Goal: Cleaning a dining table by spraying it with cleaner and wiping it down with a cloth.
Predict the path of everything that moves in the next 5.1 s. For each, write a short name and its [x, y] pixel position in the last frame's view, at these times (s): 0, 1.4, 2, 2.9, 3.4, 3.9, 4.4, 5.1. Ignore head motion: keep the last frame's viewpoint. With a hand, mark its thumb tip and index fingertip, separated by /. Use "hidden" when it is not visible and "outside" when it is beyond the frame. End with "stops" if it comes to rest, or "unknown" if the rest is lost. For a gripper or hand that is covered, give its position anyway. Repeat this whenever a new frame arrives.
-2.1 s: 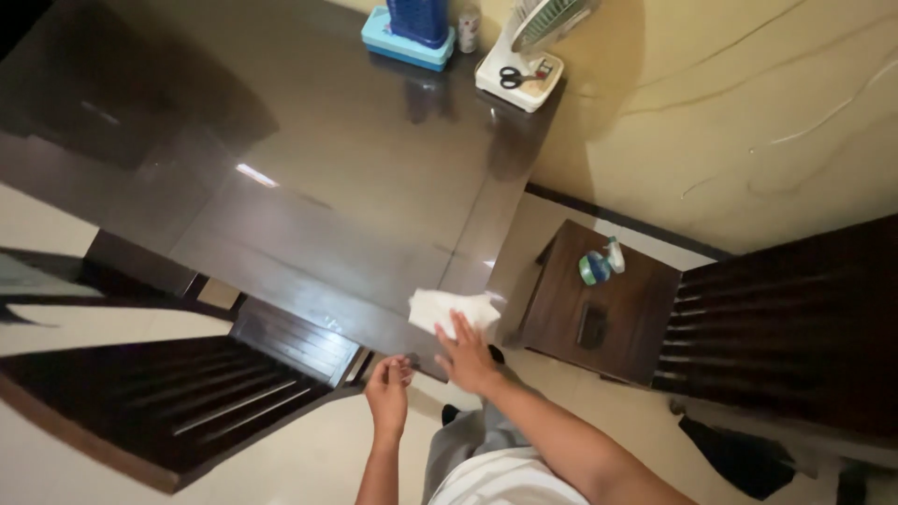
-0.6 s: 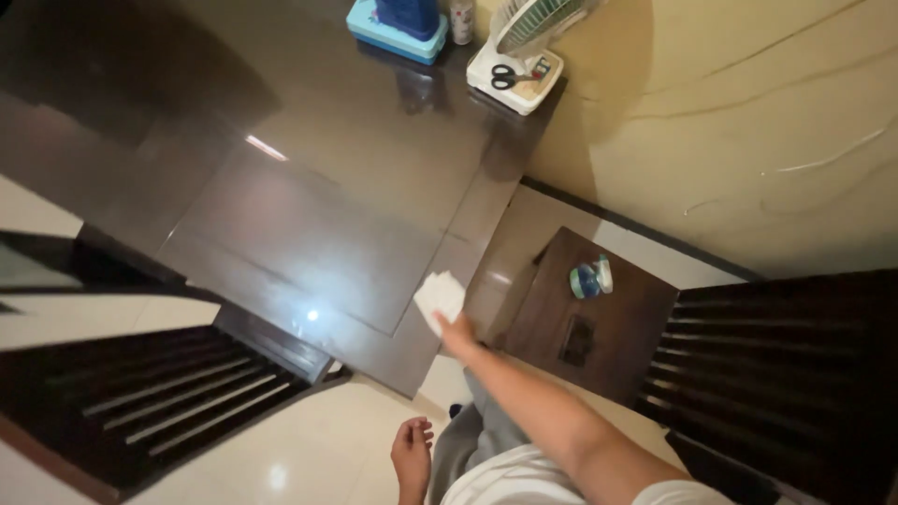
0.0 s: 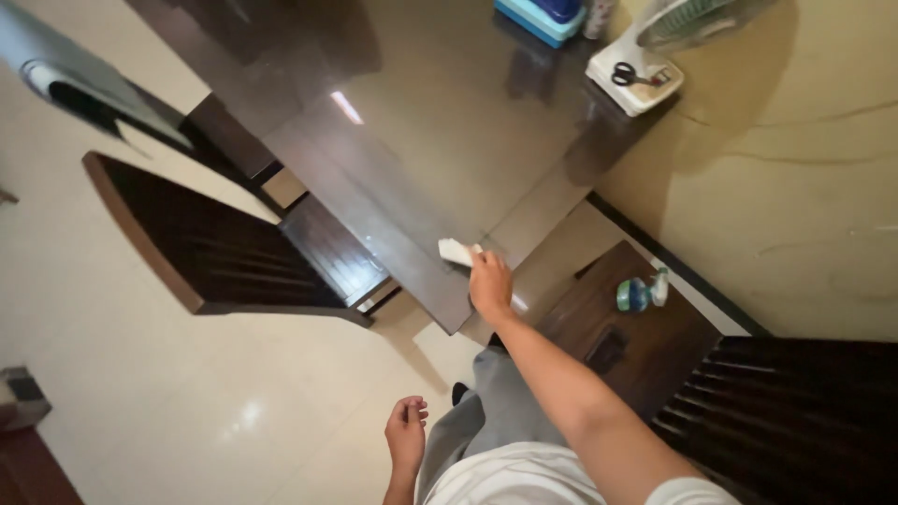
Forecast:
white wiping cloth: [457, 252] [438, 245] [404, 186] [378, 169] [515, 234] [375, 220] [504, 257] [462, 253]
left hand: [412, 400]/[422, 399] [347, 283]/[357, 284] [346, 294]/[353, 300] [325, 306]/[332, 312] [348, 309]/[356, 316] [352, 299]/[360, 307] [345, 296]/[354, 301] [351, 288]/[359, 294]
right hand: [476, 268]/[475, 245] [435, 279]/[441, 247] [381, 214]/[403, 187] [353, 197]/[380, 170] [490, 252]/[519, 234] [354, 253]/[380, 221] [473, 267]/[501, 252] [461, 281]/[460, 255]

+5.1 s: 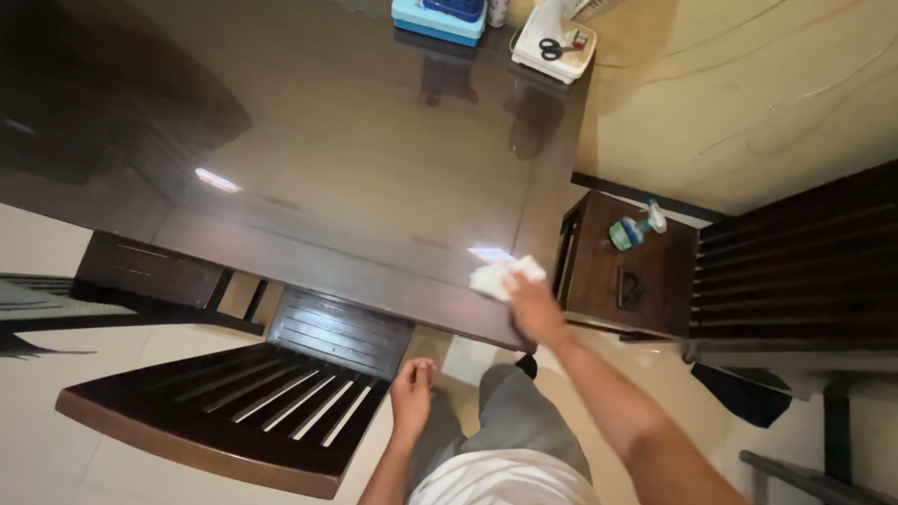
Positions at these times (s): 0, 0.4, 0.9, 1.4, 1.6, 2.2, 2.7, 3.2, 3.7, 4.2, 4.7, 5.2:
white wiping cloth: [505, 276] [473, 256] [451, 310] [493, 313] [506, 295] [534, 308] [563, 291] [557, 294] [534, 299] [530, 305] [563, 255] [602, 248]
blue-green spray bottle: [633, 230] [633, 230] [633, 230] [633, 230] [633, 230] [633, 230] [633, 230] [617, 240] [605, 234] [605, 230] [656, 237] [675, 300]
left hand: [424, 363]/[432, 364] [419, 360]/[427, 361] [438, 323]/[432, 314] [475, 290]/[475, 290] [483, 289]/[468, 274] [519, 307]/[493, 270] [555, 302]/[553, 278] [554, 291]/[545, 287] [530, 298]/[524, 293] [526, 302]/[522, 296] [567, 259]/[521, 237] [598, 244]/[590, 226]
right hand: [518, 301]/[505, 279] [472, 280]/[468, 264] [471, 297]/[461, 297] [502, 314]/[502, 293] [519, 295]/[508, 295] [549, 304]/[539, 290] [589, 289]/[580, 278] [636, 248]/[655, 229] [616, 232]/[627, 217] [622, 219]/[628, 209] [698, 225]/[710, 209] [695, 273]/[703, 270]

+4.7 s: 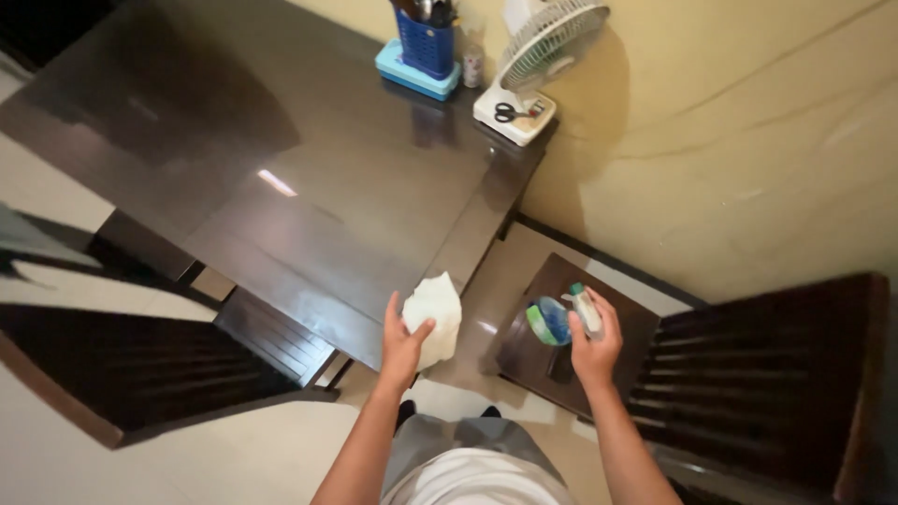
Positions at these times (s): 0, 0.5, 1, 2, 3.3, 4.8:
white wiping cloth: [434, 317] [464, 318] [470, 329] [482, 337] [467, 349] [452, 362]
blue-green spray bottle: [560, 318] [522, 390] [515, 390] [529, 394] [625, 377] [600, 387]
left hand: [431, 321]/[400, 293] [456, 312]/[460, 294] [456, 312]/[471, 299] [475, 336]/[480, 309] [459, 351]/[458, 325] [443, 364]/[443, 336]
right hand: [571, 313]/[587, 300] [506, 361]/[519, 360] [491, 361]/[507, 365] [503, 368]/[520, 372] [635, 381]/[643, 382] [535, 359]/[540, 346]

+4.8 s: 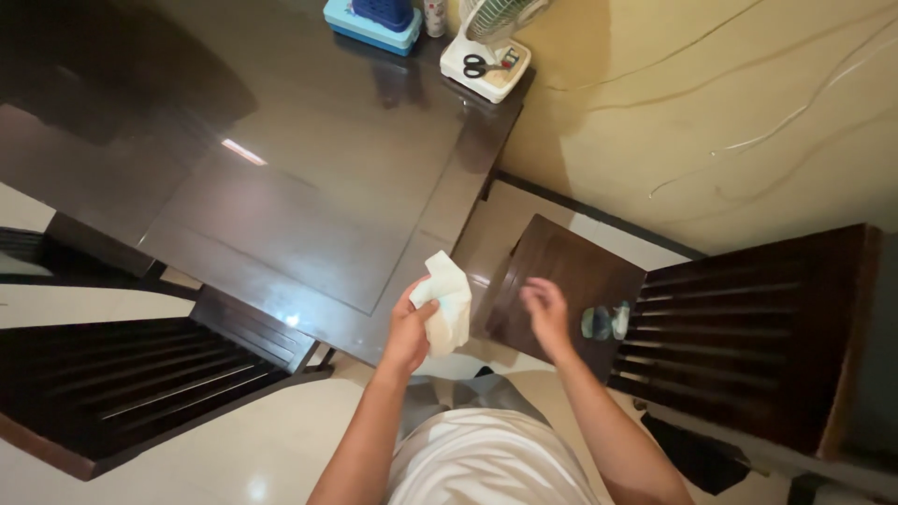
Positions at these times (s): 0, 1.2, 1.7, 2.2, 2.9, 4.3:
white wiping cloth: [445, 300] [414, 249] [358, 285] [426, 198] [422, 231] [387, 304]
left hand: [436, 302]/[434, 275] [323, 351]/[325, 343] [307, 361]/[314, 355] [309, 371]/[316, 367] [320, 356]/[325, 349] [393, 408]/[393, 401]
right hand: [527, 292]/[531, 279] [400, 272]/[397, 246] [350, 326]/[344, 292] [397, 224]/[415, 192] [409, 269]/[411, 232] [386, 349]/[379, 306]

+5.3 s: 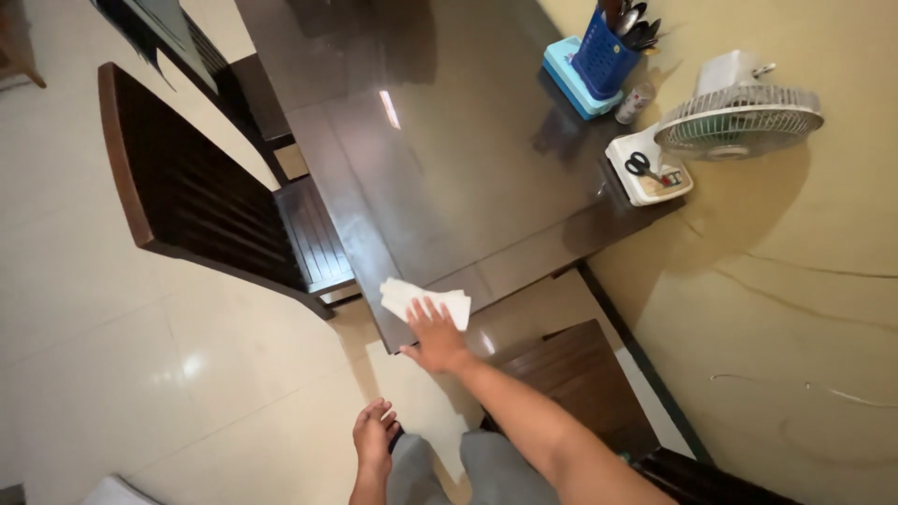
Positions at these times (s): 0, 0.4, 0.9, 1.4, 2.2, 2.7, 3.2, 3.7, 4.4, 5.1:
white wiping cloth: [425, 303] [524, 248] [475, 267] [546, 218] [540, 206] [468, 236] [604, 198] [492, 237] [618, 178] [613, 185]
left hand: [378, 404]/[382, 398] [381, 366]/[386, 365] [381, 327]/[390, 325] [387, 310]/[394, 317] [405, 275]/[391, 252] [407, 278]/[393, 252] stops
right hand: [404, 346]/[413, 304] [501, 279]/[513, 250] [445, 302]/[459, 267] [525, 242]/[535, 217] [518, 237]/[524, 209] [452, 273]/[457, 240] [581, 215]/[598, 195] [476, 267]/[480, 238] [576, 177]/[596, 162] [596, 204]/[600, 185]

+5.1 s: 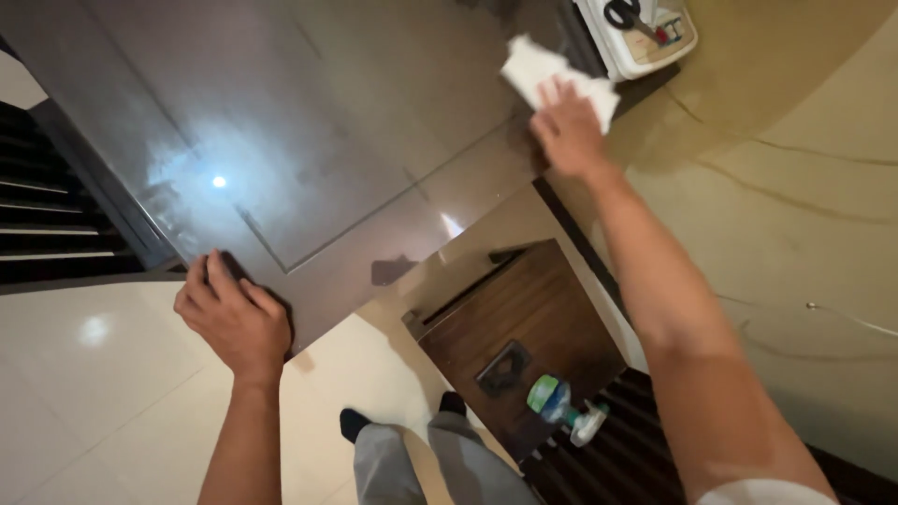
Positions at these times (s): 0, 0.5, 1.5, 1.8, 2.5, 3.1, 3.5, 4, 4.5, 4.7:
white wiping cloth: [558, 81] [397, 127] [300, 209] [442, 169] [305, 168] [497, 130] [325, 166] [460, 166] [341, 116] [296, 219]
left hand: [246, 286]/[218, 251] [246, 284]/[222, 248] [249, 286]/[227, 253] [243, 288]/[218, 257] [242, 295]/[219, 262] [249, 294]/[219, 262] [255, 294]/[218, 262] [255, 293]/[220, 265] [265, 305]/[228, 271] [258, 301]/[232, 269]
right hand: [534, 115]/[540, 81] [374, 201]/[379, 143] [281, 288]/[284, 227] [426, 215]/[431, 174] [295, 241]/[292, 190] [470, 167]/[482, 126] [296, 237]/[308, 183] [442, 207]/[449, 174] [309, 180]/[323, 135] [302, 290]/[289, 237]

